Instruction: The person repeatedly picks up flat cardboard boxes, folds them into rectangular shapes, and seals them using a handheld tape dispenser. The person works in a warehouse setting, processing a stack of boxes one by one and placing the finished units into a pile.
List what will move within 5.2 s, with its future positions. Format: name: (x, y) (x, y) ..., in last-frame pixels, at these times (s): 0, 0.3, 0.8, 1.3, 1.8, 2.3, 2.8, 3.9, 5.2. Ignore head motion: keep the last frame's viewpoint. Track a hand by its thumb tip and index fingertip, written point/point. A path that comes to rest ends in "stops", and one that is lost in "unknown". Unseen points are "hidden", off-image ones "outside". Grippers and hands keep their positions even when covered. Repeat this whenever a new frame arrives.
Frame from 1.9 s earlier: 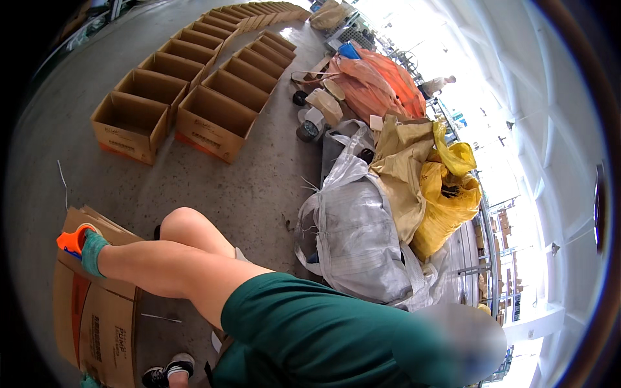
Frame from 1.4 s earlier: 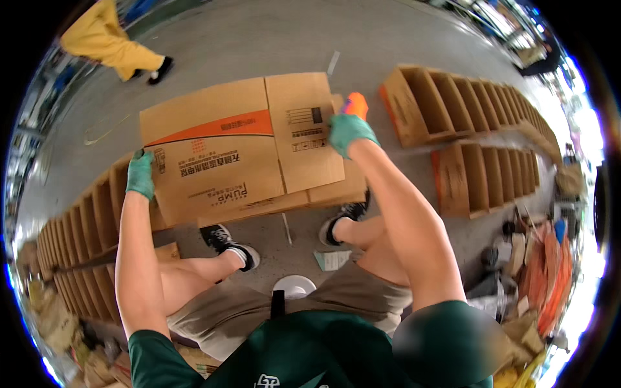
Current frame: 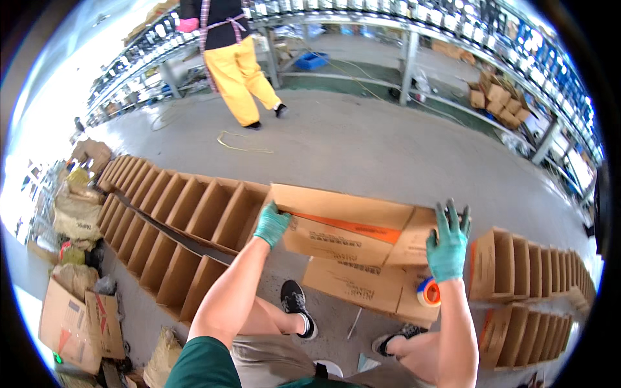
orange and blue tape dispenser: (429, 292) (429, 292) (429, 292) (429, 292) (429, 292) (429, 292) (431, 288) (412, 231) (393, 231)
brown cardboard box with orange stripe: (354, 228) (358, 223) (382, 223) (386, 229) (377, 243) (379, 243) (376, 243) (378, 246) (372, 246)
left hand: (288, 214)/(288, 200) (289, 213)/(289, 197) (331, 228)/(328, 191) (340, 214)/(322, 192) (331, 210)/(322, 191) (324, 211)/(320, 194) (322, 214)/(323, 195) (353, 214)/(357, 213) (314, 219)/(316, 222)
right hand: (439, 232)/(440, 206) (447, 235)/(443, 225) (422, 235)/(416, 226) (455, 211)/(460, 197) (431, 238)/(430, 222) (423, 235)/(426, 220) (429, 281)/(427, 276) (429, 225)/(422, 218) (407, 227)/(408, 217)

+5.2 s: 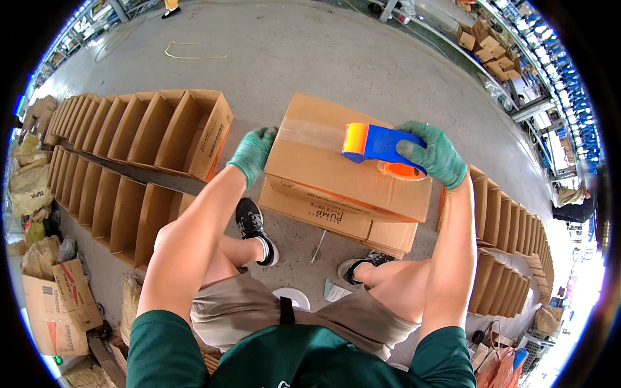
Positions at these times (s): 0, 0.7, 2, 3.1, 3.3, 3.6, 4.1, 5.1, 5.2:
orange and blue tape dispenser: (385, 150) (472, 192) hidden (413, 199) stops
brown cardboard box with orange stripe: (344, 163) (357, 159) (355, 159) (384, 122) (415, 138) (484, 183) (441, 273) (455, 276) (458, 276)
left hand: (275, 127)/(278, 132) (302, 119)/(308, 109) (319, 130)/(315, 98) (240, 91)/(257, 80) (269, 97)/(287, 68) (330, 74)/(344, 55) (270, 86)/(282, 80) (307, 130)/(307, 124) (304, 133)/(303, 127)
right hand: (399, 148)/(397, 135) (479, 192)/(475, 183) (434, 176)/(433, 170) (501, 163)/(463, 138) (485, 174)/(457, 167) (502, 250)/(500, 241) (436, 306)/(431, 306) (450, 288)/(453, 285) (455, 289)/(458, 287)

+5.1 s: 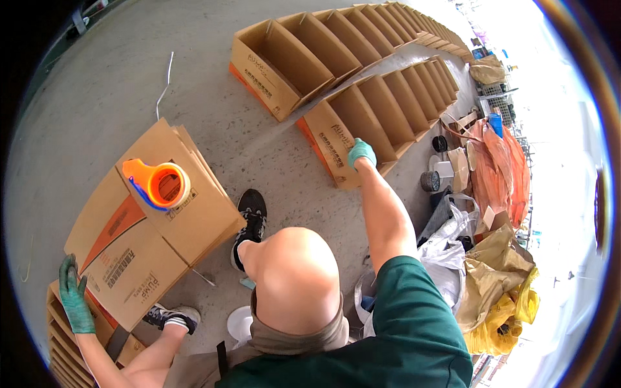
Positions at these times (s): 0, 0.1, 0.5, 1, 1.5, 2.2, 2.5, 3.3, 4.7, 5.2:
orange and blue tape dispenser: (158, 185) (158, 185) (158, 185) (155, 173) (151, 160) (128, 315) (128, 315) (128, 315) (128, 315) (187, 170)
brown cardboard box with orange stripe: (344, 138) (348, 132) (359, 140) stops
brown cardboard box with orange stripe: (150, 228) (150, 228) (150, 228) (139, 232) (117, 245) (72, 259) (70, 280) (72, 261) (91, 259) (95, 253)
left hand: (69, 270)/(68, 256) (72, 271)/(71, 258) (80, 282)/(75, 269) (96, 280)/(96, 271) (70, 282)/(66, 272) (58, 319)/(49, 308) (61, 320)/(50, 309) (61, 338)/(50, 311) (57, 299)/(41, 284) (57, 295)/(42, 280)
right hand: (355, 150)/(355, 143) (361, 145)/(363, 139) (350, 116)/(353, 103) (181, 195)/(165, 185) (167, 180)/(159, 168) (67, 193)/(34, 175) (69, 212)/(38, 207) (81, 214)/(64, 213) (99, 180)/(89, 163) (188, 176)/(182, 157)

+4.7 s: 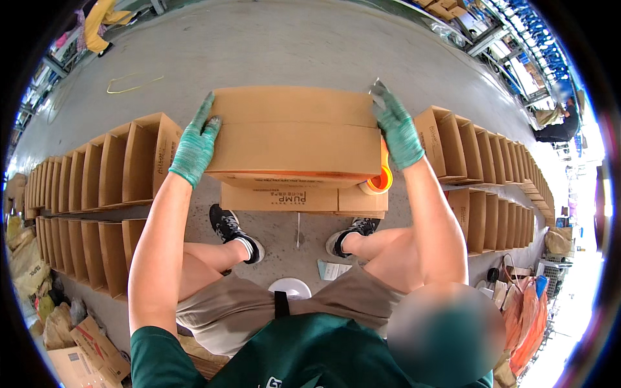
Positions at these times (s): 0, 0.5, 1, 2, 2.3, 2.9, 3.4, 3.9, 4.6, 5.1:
orange and blue tape dispenser: (378, 178) (385, 158) (328, 101) (316, 106) (318, 103) (288, 112) (293, 115) (450, 131) (408, 144) hidden
brown cardboard box with orange stripe: (294, 136) (299, 136) (293, 138) (282, 139) (282, 139) (282, 139) (280, 141) (291, 134) (300, 136) (295, 137)
left hand: (218, 118)/(212, 95) (221, 117)/(218, 94) (217, 121)/(213, 99) (286, 98)/(298, 108) (223, 98)/(225, 104) (188, 128)/(198, 126) (223, 114)/(226, 99) (225, 117)/(229, 104) (258, 121)/(234, 103) (261, 120)/(233, 96)
right hand: (371, 113)/(368, 98) (363, 163)/(366, 149) (351, 97)/(333, 69) (354, 110)/(329, 85) (344, 107)/(325, 92) (315, 116)/(306, 102) (311, 109)/(306, 100) (458, 135)/(446, 120) (399, 152)/(390, 137) (370, 166)/(371, 156)

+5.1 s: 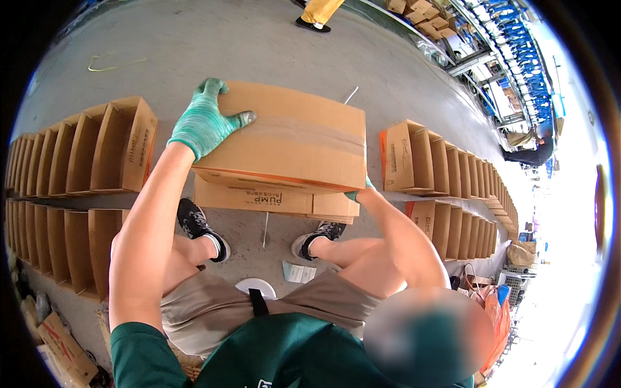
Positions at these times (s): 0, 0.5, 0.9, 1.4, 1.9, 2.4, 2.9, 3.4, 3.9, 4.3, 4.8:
brown cardboard box with orange stripe: (283, 138) (279, 143) (282, 141) (305, 95) (398, 111) (405, 234) (413, 228) (419, 230) (426, 231) stops
brown cardboard box with orange stripe: (274, 201) (274, 201) (274, 201) (274, 201) (274, 201) (274, 201) (274, 201) (274, 201) (274, 201) (275, 164) (273, 160)
left hand: (249, 116)/(224, 88) (243, 114)/(228, 79) (223, 106)/(214, 98) (155, 87)/(171, 81) (230, 65)/(234, 15) (219, 84)/(223, 68) (246, 110)/(244, 99) (235, 122)/(231, 114) (197, 137)/(196, 126) (203, 140)/(206, 138) (209, 138)/(208, 130)
right hand: (344, 172)/(345, 163) (260, 98)/(271, 75) (360, 119)/(360, 116) (420, 114)/(374, 106) (444, 179)/(449, 165) (404, 268)/(402, 266) (395, 243)/(401, 231) (417, 234)/(417, 231) (406, 181)/(404, 171) (339, 183)/(336, 168) (337, 175)/(335, 165)

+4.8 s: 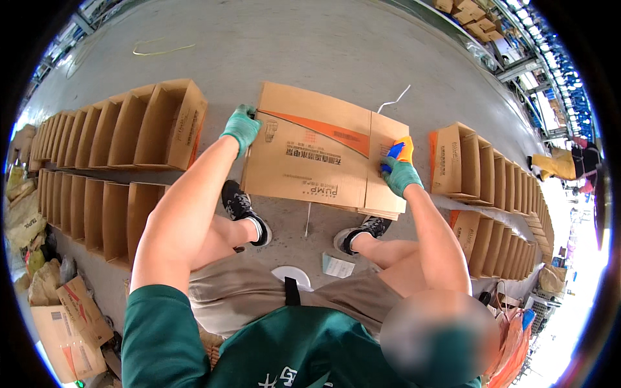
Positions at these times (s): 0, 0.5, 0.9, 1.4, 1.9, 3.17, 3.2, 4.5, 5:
orange and blue tape dispenser: (398, 155) (410, 155) (409, 153) (421, 146) (395, 179) stops
brown cardboard box with orange stripe: (326, 148) (328, 157) (329, 156) (311, 121) (305, 97) (327, 101) (326, 101) (328, 120) (335, 119)
left hand: (260, 123)/(260, 114) (258, 136)/(259, 132) (260, 134)/(262, 133) (223, 89)/(226, 92) (194, 97)/(200, 82) (254, 106)/(259, 72) (254, 103)/(257, 73) (255, 89)/(260, 66) (257, 89)/(266, 70)
right hand: (387, 172)/(385, 162) (395, 165)/(396, 157) (394, 163)/(393, 157) (397, 153)/(397, 150) (392, 129)/(399, 115) (390, 113)/(377, 99) (391, 110)/(379, 97) (403, 115)/(404, 102) (380, 172)/(382, 168)

